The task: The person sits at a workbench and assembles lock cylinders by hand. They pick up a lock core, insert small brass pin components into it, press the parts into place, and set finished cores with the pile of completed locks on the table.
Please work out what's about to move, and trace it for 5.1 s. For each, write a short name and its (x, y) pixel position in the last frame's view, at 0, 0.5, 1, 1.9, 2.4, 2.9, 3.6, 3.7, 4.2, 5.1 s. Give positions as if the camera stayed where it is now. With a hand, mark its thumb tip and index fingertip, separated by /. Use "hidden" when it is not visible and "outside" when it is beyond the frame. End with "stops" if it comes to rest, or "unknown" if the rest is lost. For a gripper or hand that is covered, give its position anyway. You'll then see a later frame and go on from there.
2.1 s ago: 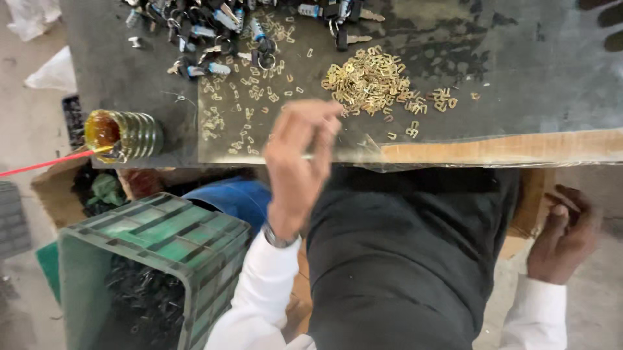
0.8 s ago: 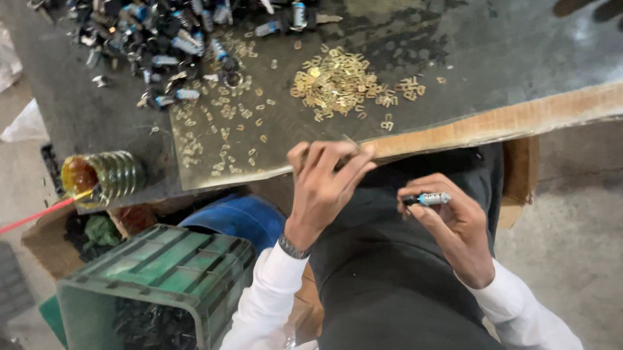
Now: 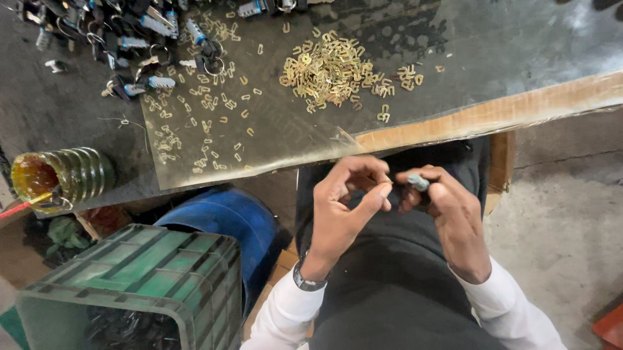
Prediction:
silver and blue lock core with keys: (418, 183) (401, 187) (402, 194) (373, 214) (362, 170) (391, 186) hidden hidden hidden hidden
silver and blue lock core with keys: (251, 9) (251, 9) (251, 9) (251, 9) (251, 9) (251, 9) (251, 9) (251, 9) (251, 9) (376, 189)
black cylindrical lock housing: hidden hidden hidden hidden (515, 40) (446, 182) (439, 205) (487, 212) hidden hidden
left hand: (385, 188)/(383, 178) (383, 188)/(377, 176) (391, 194)/(388, 185) (380, 219)/(384, 207) (356, 175)/(373, 154) (382, 194)/(378, 185) (438, 233)/(457, 218) (456, 249)/(472, 214) (311, 99)/(300, 86) (382, 179)/(372, 156)
right hand: (431, 188)/(403, 179) (410, 199)/(405, 187) (409, 209)/(408, 197) unknown

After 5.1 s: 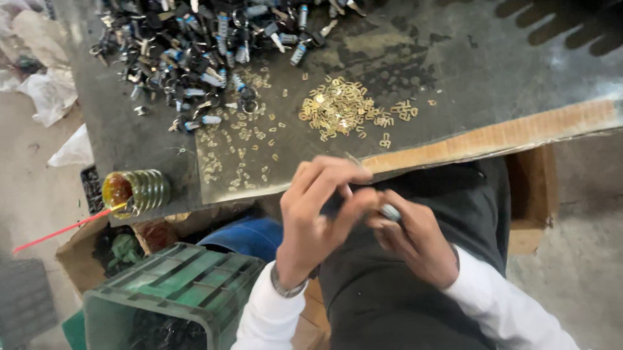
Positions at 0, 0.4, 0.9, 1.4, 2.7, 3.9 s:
silver and blue lock core with keys: (389, 211) (431, 216) (410, 201) (407, 204) (410, 216) (396, 191)
small brass clip: hidden hidden (382, 188) (393, 196) hidden hidden
left hand: (377, 193)/(366, 172) (390, 180)/(388, 157) (372, 191)/(372, 184) (383, 200)/(383, 193) (403, 213)/(400, 199) (377, 199)/(400, 178)
right hand: (376, 218)/(376, 214) (441, 218)/(426, 229) (420, 202)/(399, 206) (417, 207)/(398, 215) (415, 223)/(408, 225) (540, 182)/(543, 163)

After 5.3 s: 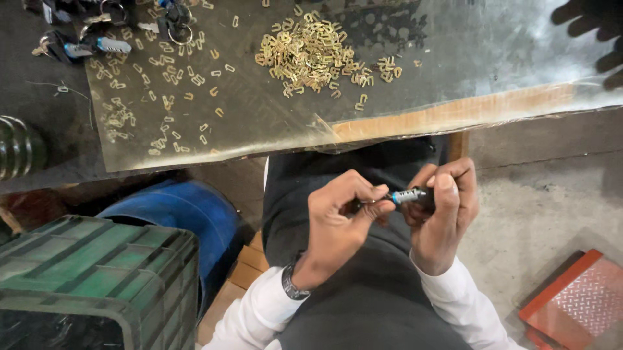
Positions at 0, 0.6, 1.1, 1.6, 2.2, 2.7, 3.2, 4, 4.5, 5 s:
silver and blue lock core with keys: (403, 196) (464, 185) hidden hidden hidden hidden hidden hidden hidden hidden
silver and blue lock core with keys: outside outside outside (302, 90) (396, 187) (374, 171) (374, 175) (373, 181) (337, 188) (342, 184)
black cylindrical lock housing: (426, 197) (490, 200) hidden hidden hidden hidden hidden hidden hidden hidden
small brass clip: hidden hidden hidden hidden hidden (348, 161) (362, 167) hidden hidden hidden
left hand: (387, 198)/(382, 196) (435, 215)/(441, 188) outside (313, 108)/(297, 91) (355, 145)/(353, 117) (338, 168)/(342, 154) (355, 170)/(350, 158) (362, 180)/(357, 169) (341, 194)/(344, 179) (344, 189)/(349, 176)
right hand: (446, 175)/(437, 185) (507, 182)/(497, 187) (472, 161)/(464, 152) (379, 180)/(392, 149) (404, 192)/(384, 195) (373, 185)/(356, 167) (377, 187)/(357, 181) (374, 191)/(359, 185) (604, 61)/outside outside

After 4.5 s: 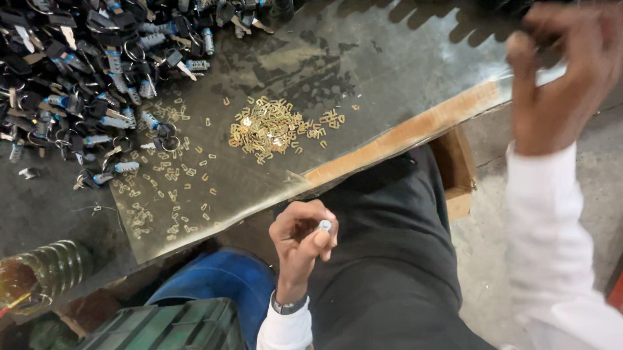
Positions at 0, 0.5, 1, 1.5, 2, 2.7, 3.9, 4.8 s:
silver and blue lock core with keys: (324, 227) (330, 221) (342, 198) (353, 207) (367, 210) (392, 231) hidden hidden
black cylindrical lock housing: hidden (540, 4) (444, 145) (396, 194) (397, 207) (402, 230) hidden hidden
left hand: (326, 231)/(328, 217) (332, 225)/(335, 212) (330, 208)/(345, 183) (343, 216)/(351, 208) (355, 218)/(362, 209) (378, 241)/(377, 227) unknown
right hand: (507, 58)/(527, 44) (515, 2)/outside (429, 159)/(433, 137) (409, 199)/(404, 182) (411, 197)/(413, 190) (405, 204)/(408, 215) (408, 195)/(396, 185) (335, 219)/(329, 223)

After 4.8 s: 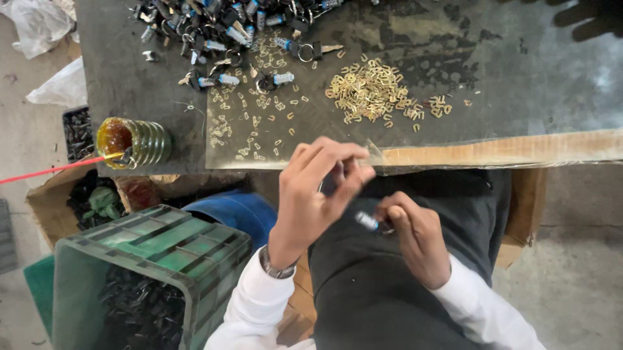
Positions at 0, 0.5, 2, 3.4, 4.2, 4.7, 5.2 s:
silver and blue lock core with keys: (368, 221) (405, 209) (420, 211) (392, 202) (424, 209) (446, 239) (563, 237)
black cylindrical lock housing: hidden hidden hidden hidden (471, 225) (465, 244) (580, 256)
left hand: (370, 173)/(365, 161) (395, 175)/(389, 136) (406, 206)/(402, 196) (401, 212)/(407, 200) (410, 212)/(409, 203) (428, 237)/(429, 234) (479, 237)/(491, 209)
right hand: (392, 204)/(382, 206) (420, 217)/(408, 192) (426, 223)/(418, 216) outside (499, 214)/(490, 212) (472, 223)/(470, 232) (609, 245)/(586, 243)

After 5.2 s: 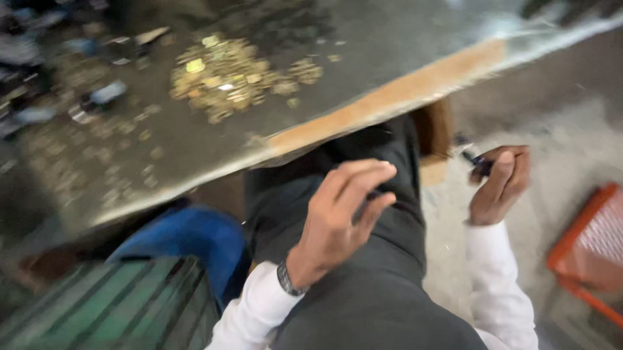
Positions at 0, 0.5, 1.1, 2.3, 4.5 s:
silver and blue lock core with keys: (83, 47) (83, 47) (249, 150) (346, 169) (311, 201)
left hand: (391, 196)/(391, 168) (122, 85)/(107, 67) (222, 162)/(222, 160) (290, 172)/(281, 168) (310, 212)/(313, 193)
right hand: (502, 149)/(486, 152) (417, 169)/(426, 132) (318, 201)/(327, 155) (359, 170)/(349, 171) (514, 93)/(521, 86)

